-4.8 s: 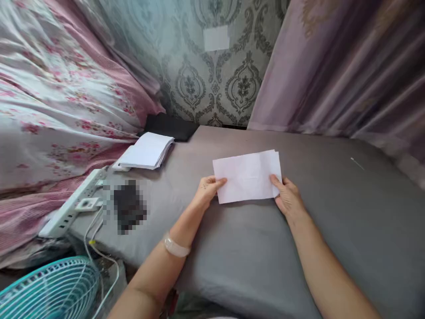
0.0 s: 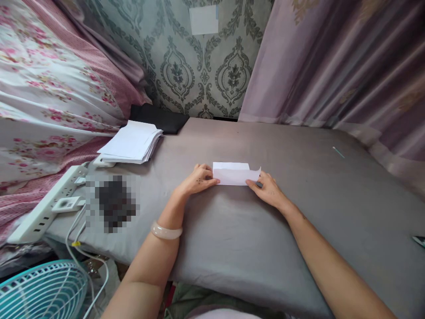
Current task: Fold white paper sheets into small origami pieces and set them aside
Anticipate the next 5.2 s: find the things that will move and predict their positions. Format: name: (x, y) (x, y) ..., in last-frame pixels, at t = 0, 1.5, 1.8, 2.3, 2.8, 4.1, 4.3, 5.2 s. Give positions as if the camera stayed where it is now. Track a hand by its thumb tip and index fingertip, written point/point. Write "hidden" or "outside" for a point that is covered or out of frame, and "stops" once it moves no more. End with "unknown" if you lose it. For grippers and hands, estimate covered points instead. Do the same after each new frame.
left hand: (220, 182)/(215, 185) (233, 182)/(230, 168) (235, 182)/(229, 168) (218, 173)/(213, 163) (237, 188)/(235, 182) (228, 171)/(224, 172) (225, 169)/(222, 170) (220, 181)/(227, 183)
right hand: (248, 181)/(247, 183) (231, 185)/(230, 171) (237, 176)/(243, 166) (240, 176)/(245, 166) (244, 176)/(245, 167) (248, 165)/(245, 167) (242, 171)/(241, 170) (247, 187)/(239, 183)

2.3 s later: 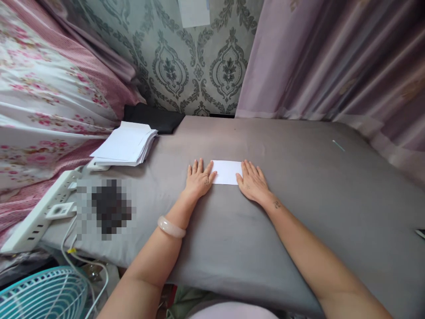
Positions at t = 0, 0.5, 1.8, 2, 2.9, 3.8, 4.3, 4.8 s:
white paper sheet: (227, 173) (230, 171) (236, 175) (233, 173) (232, 178) (230, 169) stops
left hand: (215, 172)/(210, 162) (234, 187)/(232, 180) (224, 170)/(221, 171) (222, 168)/(218, 169) (217, 180)/(224, 182) (220, 173)/(216, 178) (219, 173)/(221, 166) (223, 175)/(227, 168)
right hand: (238, 174)/(243, 163) (242, 174)/(242, 164) (245, 163)/(242, 165) (239, 170)/(238, 168) (245, 185)/(236, 181) (239, 170)/(246, 178) (238, 171)/(246, 176) (218, 190)/(223, 172)

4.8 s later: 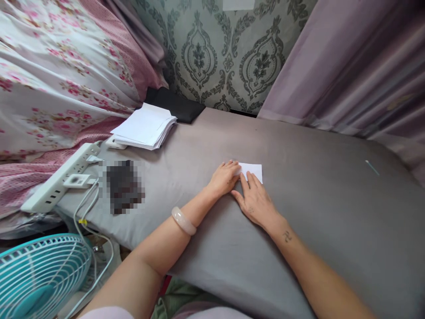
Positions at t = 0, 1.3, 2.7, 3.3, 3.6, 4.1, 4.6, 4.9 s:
left hand: (238, 176)/(244, 169) (236, 172)/(239, 173) (237, 188)/(238, 188) (238, 183)/(236, 185) (237, 183)/(235, 185) (237, 183)/(234, 186) (231, 176)/(230, 178) (243, 178)/(249, 179)
right hand: (233, 191)/(240, 173) (259, 185)/(282, 165) (262, 188)/(257, 190) (262, 186)/(261, 190) (261, 186)/(262, 192) stops

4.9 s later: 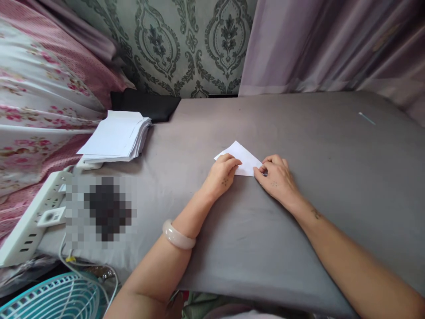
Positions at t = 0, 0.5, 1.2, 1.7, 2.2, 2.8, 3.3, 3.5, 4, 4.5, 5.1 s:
left hand: (235, 166)/(242, 165) (236, 170)/(246, 166) (240, 171)/(240, 163) (225, 179)/(237, 172) (222, 172)/(232, 173) (216, 167)/(232, 166) (241, 185)/(246, 187) (247, 186)/(250, 182) (253, 179)/(251, 179) unknown
right hand: (255, 169)/(261, 176) (255, 171)/(263, 176) (250, 181)/(242, 177) (247, 176)/(243, 168) (249, 167)/(245, 162) (246, 172)/(242, 161) (252, 173)/(245, 170) (255, 176)/(245, 174) (268, 185)/(250, 183) (272, 188)/(254, 187) (272, 186)/(255, 186)

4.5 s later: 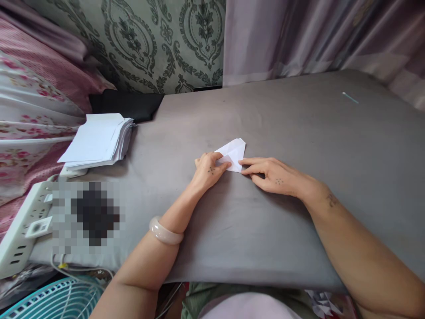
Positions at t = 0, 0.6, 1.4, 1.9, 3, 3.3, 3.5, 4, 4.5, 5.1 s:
right hand: (256, 176)/(238, 177) (255, 174)/(240, 176) (254, 174)/(236, 175) (255, 173)/(236, 175) (248, 171)/(240, 177) (247, 169)/(234, 173) (246, 169)/(230, 170) (247, 171)/(229, 168) (242, 180)/(231, 176) (236, 183)/(229, 171)

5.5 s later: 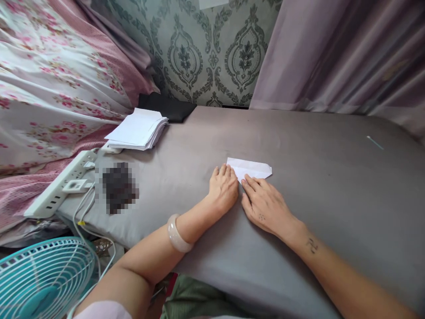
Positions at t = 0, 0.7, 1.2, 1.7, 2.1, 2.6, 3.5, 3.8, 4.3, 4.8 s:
left hand: (236, 183)/(235, 171) (235, 169)/(242, 168) (241, 174)/(248, 175) (249, 182)/(247, 181) (250, 185)/(247, 179) (249, 184)/(247, 180) (249, 187)/(240, 173) (250, 187)/(241, 174) (249, 186)/(242, 172) (246, 185)/(237, 176)
right hand: (244, 194)/(243, 180) (257, 187)/(245, 177) (258, 194)/(244, 188) (258, 193)/(249, 189) (269, 186)/(270, 175) (251, 170)/(250, 162) (256, 176)/(248, 173) (269, 178)/(257, 176) (265, 180)/(261, 178) (250, 179)/(259, 177)

